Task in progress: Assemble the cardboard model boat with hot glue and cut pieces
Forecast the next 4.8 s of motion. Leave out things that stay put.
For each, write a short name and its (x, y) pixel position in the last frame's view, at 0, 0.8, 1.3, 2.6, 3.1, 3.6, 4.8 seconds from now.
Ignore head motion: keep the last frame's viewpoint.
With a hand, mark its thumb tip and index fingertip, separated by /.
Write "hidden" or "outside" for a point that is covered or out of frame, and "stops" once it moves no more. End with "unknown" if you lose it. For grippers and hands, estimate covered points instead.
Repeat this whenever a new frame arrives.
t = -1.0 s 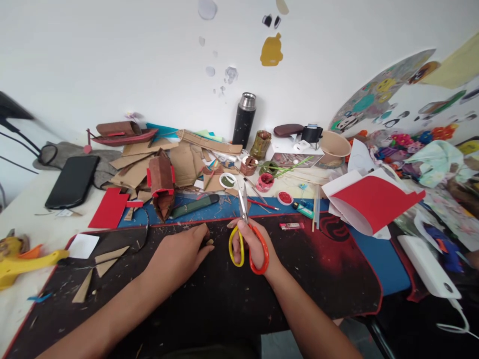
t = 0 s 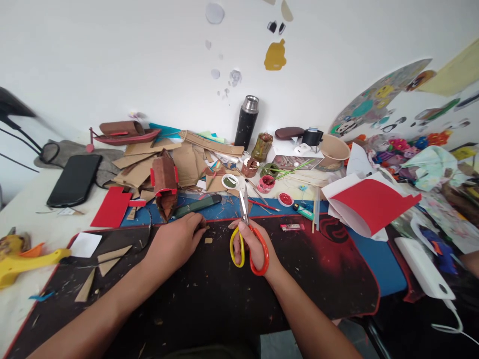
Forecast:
red and yellow scissors: (246, 229) (224, 241) (222, 242) (222, 242) (222, 241) (222, 242) (233, 230)
small cardboard rectangle: (205, 226) (198, 206) (198, 206) (202, 208) (202, 207) (203, 208) (215, 225)
left hand: (201, 227)/(201, 229) (203, 206)/(194, 212) (205, 207)/(196, 213) (208, 207)/(199, 213) (209, 207)/(200, 214) (209, 207)/(200, 214) (222, 225)/(218, 225)
right hand: (239, 220)/(229, 227) (204, 240)/(207, 244) (202, 241)/(204, 245) (202, 242)/(205, 246) (202, 243)/(206, 246) (201, 242)/(207, 248) (214, 226)/(219, 228)

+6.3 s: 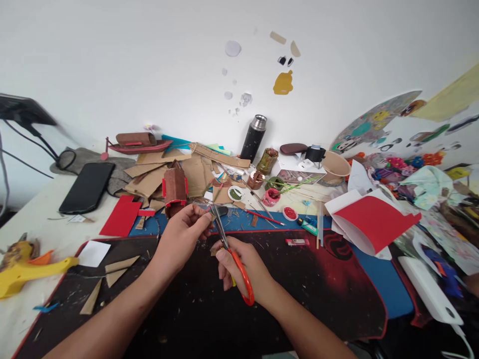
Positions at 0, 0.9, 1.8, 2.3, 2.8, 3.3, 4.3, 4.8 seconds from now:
red and yellow scissors: (231, 252) (231, 252) (231, 252) (230, 251) (247, 249) (253, 247) (249, 254) (244, 254)
small cardboard rectangle: (212, 215) (214, 217) (213, 218) (213, 219) (213, 233) (207, 245) stops
left hand: (215, 213)/(206, 221) (218, 215)/(209, 223) (217, 216)/(208, 224) (218, 217)/(209, 225) (218, 228)/(209, 237) (205, 243)/(203, 248) (201, 244)/(205, 238) (207, 246)/(205, 247)
right hand: (215, 250)/(211, 255) (213, 249)/(213, 258) (210, 250)/(216, 260) (210, 250)/(216, 261) (230, 251)/(236, 250) (256, 257)/(252, 241) (250, 257)/(247, 242) (243, 261)/(243, 248)

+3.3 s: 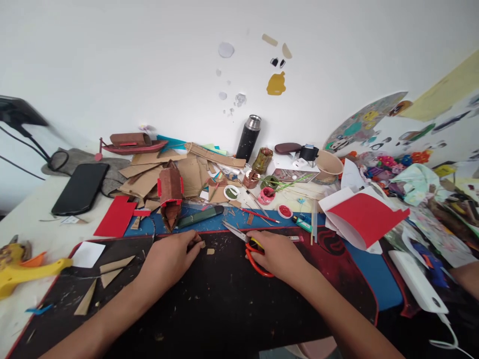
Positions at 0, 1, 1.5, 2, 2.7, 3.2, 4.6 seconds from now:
red and yellow scissors: (249, 244) (245, 251) (240, 251) (244, 252) stops
left hand: (201, 241)/(198, 247) (197, 243)/(201, 237) (203, 244)/(200, 246) (203, 243)/(202, 236) (202, 242)/(204, 239) stops
right hand: (251, 254)/(247, 239) (245, 254)/(242, 240) (238, 259)/(239, 246) (264, 204)/(263, 200) (275, 183)/(274, 181) (275, 177)/(278, 180) (281, 164)/(276, 174)

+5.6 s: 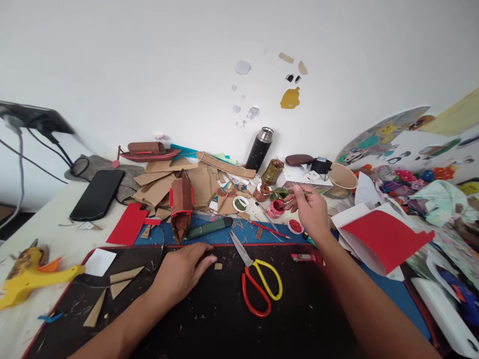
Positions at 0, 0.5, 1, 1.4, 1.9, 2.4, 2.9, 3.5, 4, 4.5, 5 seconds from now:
right hand: (296, 183)/(289, 192) (298, 184)/(290, 191) (298, 184)/(291, 192) (299, 186)/(291, 193) (305, 187)/(294, 194) (300, 191)/(292, 196) (301, 191)/(291, 196) (301, 192)/(291, 198) (297, 193)/(289, 198) (294, 194)/(288, 203) (296, 195)/(288, 202)

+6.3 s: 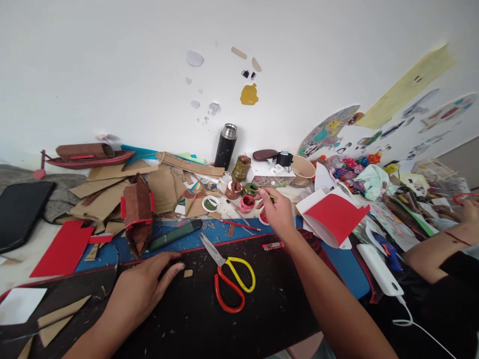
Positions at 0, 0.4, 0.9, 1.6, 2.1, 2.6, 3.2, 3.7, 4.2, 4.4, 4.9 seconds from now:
small cardboard rectangle: (188, 273) (188, 273) (188, 273) (188, 273) (188, 273) (188, 273) (188, 273) (188, 273) (188, 273) (189, 272) (191, 255)
thin green paintbrush: (263, 191) (263, 192) (262, 192) (261, 194) (262, 194) (264, 192) (264, 192) (269, 194) (259, 212) (255, 217) (236, 227)
left hand: (180, 264)/(179, 259) (180, 263)/(178, 259) (180, 266)/(178, 259) (181, 266)/(178, 259) (180, 265)/(179, 258) (181, 265)/(179, 258) (181, 266)/(179, 258) (181, 266)/(180, 258) (183, 274)/(187, 265) (187, 274)/(186, 273) (189, 255)/(186, 258)
right hand: (261, 189)/(256, 195) (260, 190)/(256, 196) (260, 192)/(255, 196) (258, 194)/(253, 200) (260, 193)/(256, 201) (261, 190)/(257, 199) (263, 189)/(258, 201) (266, 189)/(260, 198) (270, 199)/(262, 212) (264, 202)/(257, 215) (253, 212)/(246, 225)

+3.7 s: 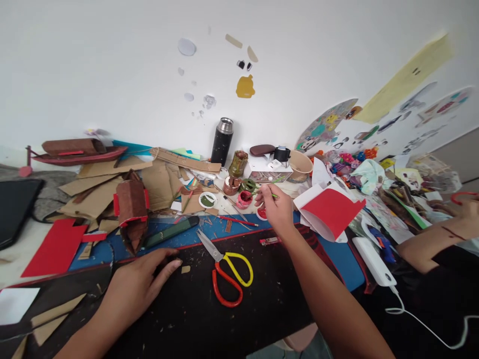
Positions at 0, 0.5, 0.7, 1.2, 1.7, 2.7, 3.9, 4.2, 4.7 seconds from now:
small cardboard rectangle: (186, 269) (186, 269) (186, 269) (188, 251) stops
thin green paintbrush: (266, 189) (256, 207) (252, 213) (233, 224) (225, 238) (228, 232) (239, 235) stops
brown cardboard scrap: (211, 211) (211, 211) (211, 211) (211, 211) (211, 211) (211, 211) (217, 211) (215, 214) (194, 279)
left hand: (178, 263)/(177, 255) (180, 271)/(184, 262) (184, 270)/(183, 270) (186, 252)/(183, 255) (184, 253)/(182, 253) (160, 232)/(160, 231) (210, 210)/(212, 210) (210, 216)/(211, 210) (181, 286)/(186, 280)
right hand: (262, 184)/(257, 194) (267, 195)/(259, 207) (261, 197)/(254, 211) (250, 208)/(243, 221) (244, 220)/(238, 235) (249, 212)/(243, 227) (263, 210)/(256, 227) stops

